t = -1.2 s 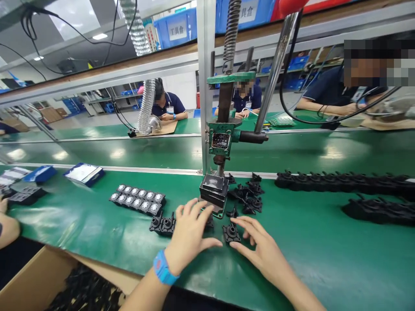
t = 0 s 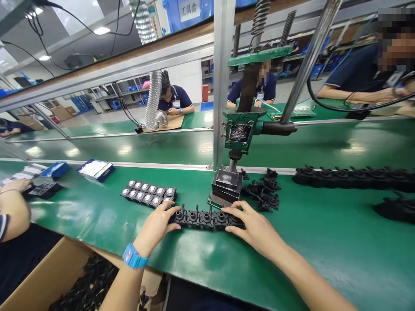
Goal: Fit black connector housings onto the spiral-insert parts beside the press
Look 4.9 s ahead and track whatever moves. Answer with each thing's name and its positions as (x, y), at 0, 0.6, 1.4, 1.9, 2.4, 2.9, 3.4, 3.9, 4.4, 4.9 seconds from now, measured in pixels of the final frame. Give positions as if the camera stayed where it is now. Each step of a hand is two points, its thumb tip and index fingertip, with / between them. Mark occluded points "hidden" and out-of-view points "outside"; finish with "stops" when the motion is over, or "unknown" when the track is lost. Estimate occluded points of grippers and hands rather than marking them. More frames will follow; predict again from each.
black assembled connector unit: (235, 220) (303, 260) (342, 261) (382, 267) outside outside hidden hidden hidden hidden
row of black assembled connectors: (202, 219) (246, 253) (272, 256) (294, 261) outside outside stops
row of spiral-insert parts: (144, 199) (144, 199) (144, 199) (144, 199) (144, 199) (144, 199) (144, 199) (144, 199) (149, 198) (170, 214)
left hand: (176, 221)/(180, 206) (214, 248)/(217, 234) (234, 257)/(235, 239) (269, 261)/(267, 244) outside outside outside (187, 266)/(188, 247) (123, 187)/(125, 184) (142, 211)/(140, 200)
right hand: (229, 223)/(222, 210) (293, 271)/(276, 245) (324, 284)/(322, 255) (349, 284)/(344, 257) outside outside outside/(405, 290) (231, 265)/(224, 245) (168, 210)/(167, 198) (198, 226)/(197, 215)

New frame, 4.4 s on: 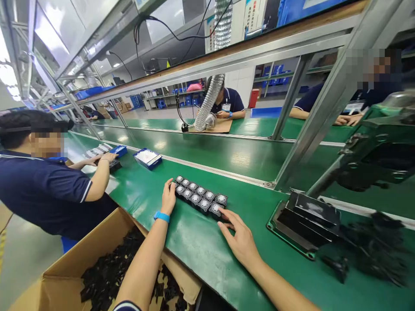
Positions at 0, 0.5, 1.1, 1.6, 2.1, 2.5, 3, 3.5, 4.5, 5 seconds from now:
row of spiral-insert parts: (196, 200) (222, 226) (283, 275) (283, 275) (276, 274) (279, 274) (281, 273) (274, 274) stops
black connector housing: hidden hidden hidden (400, 293) outside outside outside outside outside outside
black connector housing: (337, 267) (337, 267) (337, 267) (337, 267) (337, 267) (337, 267) (337, 267) (337, 267) outside (353, 305)
left hand: (172, 181)/(173, 178) (190, 211)/(188, 199) (229, 266)/(212, 236) outside/(351, 298) outside/(367, 291) outside/(369, 267) outside/(357, 256) outside/(367, 307) (315, 304)/(341, 273) (305, 292)/(334, 253)
right hand: (221, 221)/(219, 207) (260, 255)/(257, 240) outside outside/(406, 288) outside outside outside/(378, 309) outside/(368, 308) outside outside/(369, 306)

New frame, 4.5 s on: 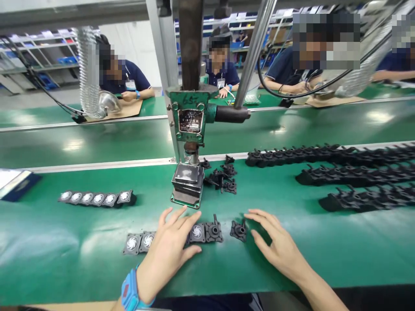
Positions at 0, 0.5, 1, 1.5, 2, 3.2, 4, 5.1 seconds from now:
black connector housing: (239, 230) (204, 231) (194, 231) (194, 230) (196, 232) stops
left hand: (194, 241)/(201, 212) (189, 237)/(195, 201) (192, 237)/(191, 198) (192, 234)/(192, 202) (197, 240)/(198, 224) (176, 241)/(175, 202) (175, 241)/(176, 202) (178, 247)/(176, 219)
right hand: (253, 228)/(244, 214) (208, 237)/(205, 230) (195, 229)/(194, 226) (194, 228)/(194, 226) (219, 207)/(216, 202) (193, 234)/(183, 233) (178, 230)/(174, 232) (224, 185)/(227, 183)

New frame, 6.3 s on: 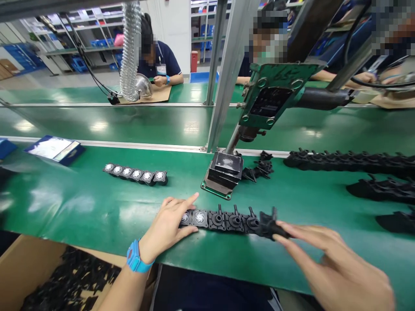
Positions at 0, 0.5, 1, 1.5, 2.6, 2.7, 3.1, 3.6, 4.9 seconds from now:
black connector housing: (269, 225) (199, 216) (200, 216) stops
black connector housing: hidden hidden hidden hidden (261, 188) (260, 187) (264, 202) (185, 216) (187, 214)
left hand: (194, 225)/(197, 192) (195, 226)/(191, 185) (194, 226)/(193, 186) (197, 227)/(199, 196) (190, 228)/(192, 206) (191, 228)/(193, 204) (186, 225)/(185, 193) (186, 224)/(179, 184) (187, 226)/(189, 205)
right hand: (277, 235)/(276, 225) (200, 214)/(199, 216) (201, 214)/(200, 216) (200, 216)/(200, 219) (263, 192)/(266, 187) (265, 190)/(268, 188) (273, 207)/(270, 202) (189, 214)/(178, 213) (241, 175)/(243, 176)

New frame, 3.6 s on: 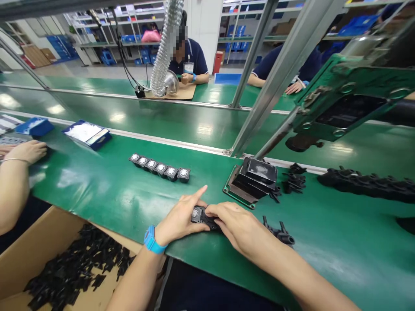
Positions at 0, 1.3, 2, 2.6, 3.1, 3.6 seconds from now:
black connector housing: (276, 194) (275, 191) (200, 216) (194, 214) stops
left hand: (209, 226)/(207, 184) (210, 228)/(213, 207) (196, 222)/(193, 185) (196, 224)/(192, 183) (195, 223)/(192, 183) (196, 223)/(195, 209)
right hand: (218, 217)/(207, 214) (276, 186)/(275, 187) (211, 221)/(205, 217) (194, 213)/(189, 212) (193, 213)/(189, 213) (200, 218)/(192, 212)

